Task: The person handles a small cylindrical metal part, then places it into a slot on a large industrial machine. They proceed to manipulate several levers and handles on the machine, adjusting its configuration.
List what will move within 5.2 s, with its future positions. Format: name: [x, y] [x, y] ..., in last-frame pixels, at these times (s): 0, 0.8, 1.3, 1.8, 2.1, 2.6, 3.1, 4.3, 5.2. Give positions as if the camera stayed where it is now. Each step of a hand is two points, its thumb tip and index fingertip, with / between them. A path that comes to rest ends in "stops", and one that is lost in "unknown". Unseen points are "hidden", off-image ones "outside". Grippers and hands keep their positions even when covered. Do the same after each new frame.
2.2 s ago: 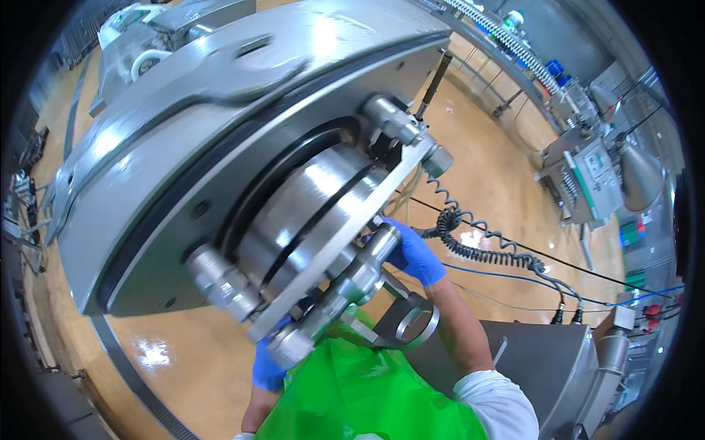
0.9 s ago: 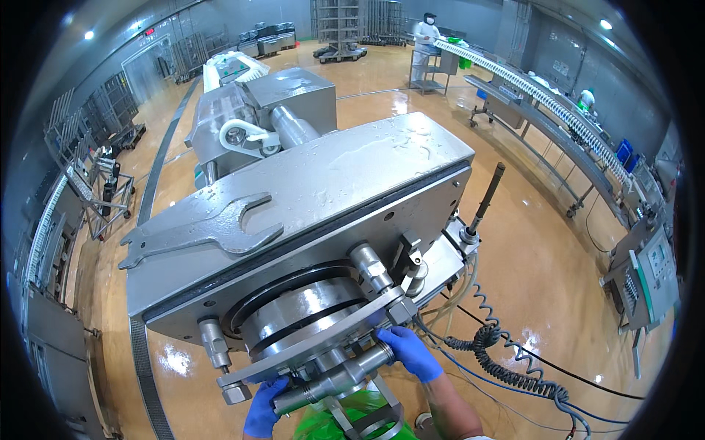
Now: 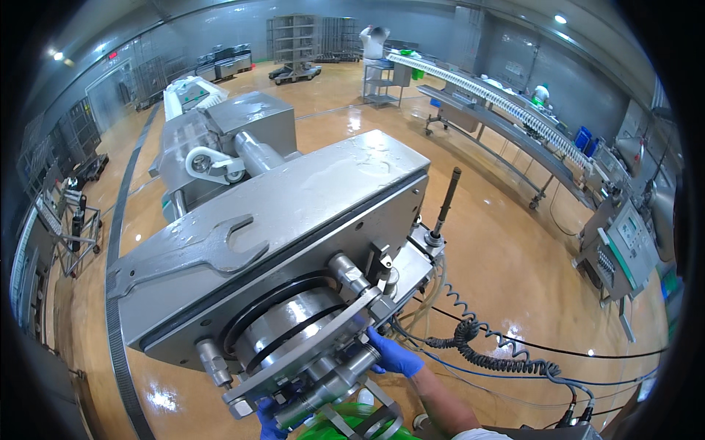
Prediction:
steel nozzle head assembly with mounting plate: [337, 382] [333, 385] [335, 382] [330, 383] [336, 384] [329, 383] [308, 402] [337, 385] [324, 388]
left hand: [269, 395]/[283, 387] [270, 410]/[313, 390] [274, 405]/[315, 387] [267, 400]/[317, 386] [284, 403]/[321, 391] [287, 404]/[324, 394] [296, 419]/[312, 425] [278, 423]/[292, 423] [274, 425]/[304, 422]
right hand: [365, 333]/[355, 348] [363, 328]/[353, 339] [373, 320]/[360, 335] [370, 327]/[366, 341] [376, 320]/[365, 334] [388, 322]/[371, 339] [346, 433]/[342, 433] [310, 384]/[306, 380] [303, 407]/[311, 386]

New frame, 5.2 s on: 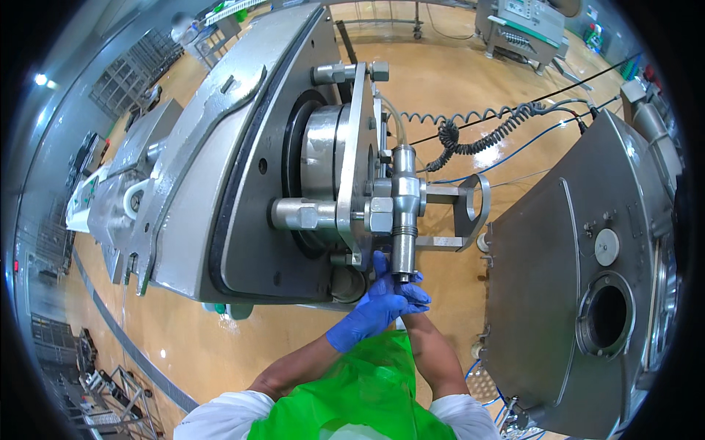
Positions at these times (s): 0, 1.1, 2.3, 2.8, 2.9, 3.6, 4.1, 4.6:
steel hex cap nut: [380, 214] [380, 214] [380, 214] [400, 213] [384, 215] [369, 222] [371, 217] [381, 215]
steel nozzle head assembly with mounting plate: [404, 196] [405, 168] [388, 234] [393, 225] [393, 232] [409, 236] [393, 234] [391, 228]
left hand: [404, 300]/[419, 276] [426, 264]/[441, 225] [389, 242]/[370, 250] [391, 242]/[374, 249] [383, 243]/[368, 252] [413, 273]/[422, 265] [444, 270]/[441, 245] [434, 267]/[432, 255]
right hand: [403, 270]/[389, 249] [374, 266]/[372, 251] [400, 224]/[399, 192] [396, 221]/[403, 184] [384, 218]/[392, 181] [346, 242]/[378, 193] [379, 235]/[408, 208] [388, 227]/[401, 194]

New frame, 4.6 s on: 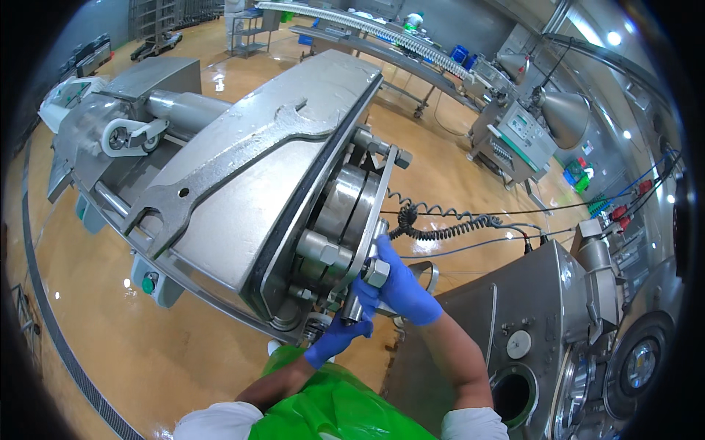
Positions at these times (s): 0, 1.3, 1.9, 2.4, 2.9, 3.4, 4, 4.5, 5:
steel nozzle head assembly with mounting plate: [363, 282] [369, 272] [379, 259] [371, 267] [365, 271] [370, 262] [375, 252] [375, 255] [369, 261]
left hand: [371, 324]/[371, 313] [359, 319]/[375, 304] [327, 323]/[332, 306] [319, 310]/[323, 296] [325, 331]/[314, 316] [310, 322]/[313, 315] [305, 333]/[306, 319] [305, 345]/[306, 333] [293, 331]/[303, 313]
right hand: [369, 281]/[383, 259] [394, 165]/[411, 154] [388, 156]/[386, 171] [391, 147]/[391, 173] [386, 173]/[395, 178] [387, 169]/[389, 160] [352, 228]/[345, 243] [353, 226]/[351, 245] [345, 230]/[344, 249]

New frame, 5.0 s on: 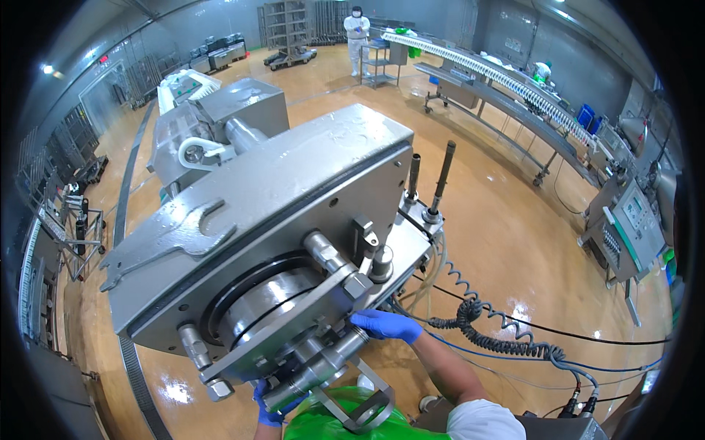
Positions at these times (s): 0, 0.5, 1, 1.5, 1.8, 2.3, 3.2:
steel nozzle head assembly with mounting plate: [323, 366] [321, 369] [318, 367] [326, 363] [328, 363] [328, 363] [363, 351]
left hand: [257, 376]/[279, 368] [256, 381]/[274, 367] [251, 375]/[269, 365] [296, 385]/[288, 369] [260, 382]/[274, 372] [266, 380]/[274, 371] [294, 376]/[308, 365]
right hand: [350, 316]/[346, 332] [347, 315]/[345, 330] [342, 316]/[354, 332] [353, 306]/[346, 324] [354, 301]/[341, 321] [356, 304]/[345, 321] [404, 304]/[391, 314]

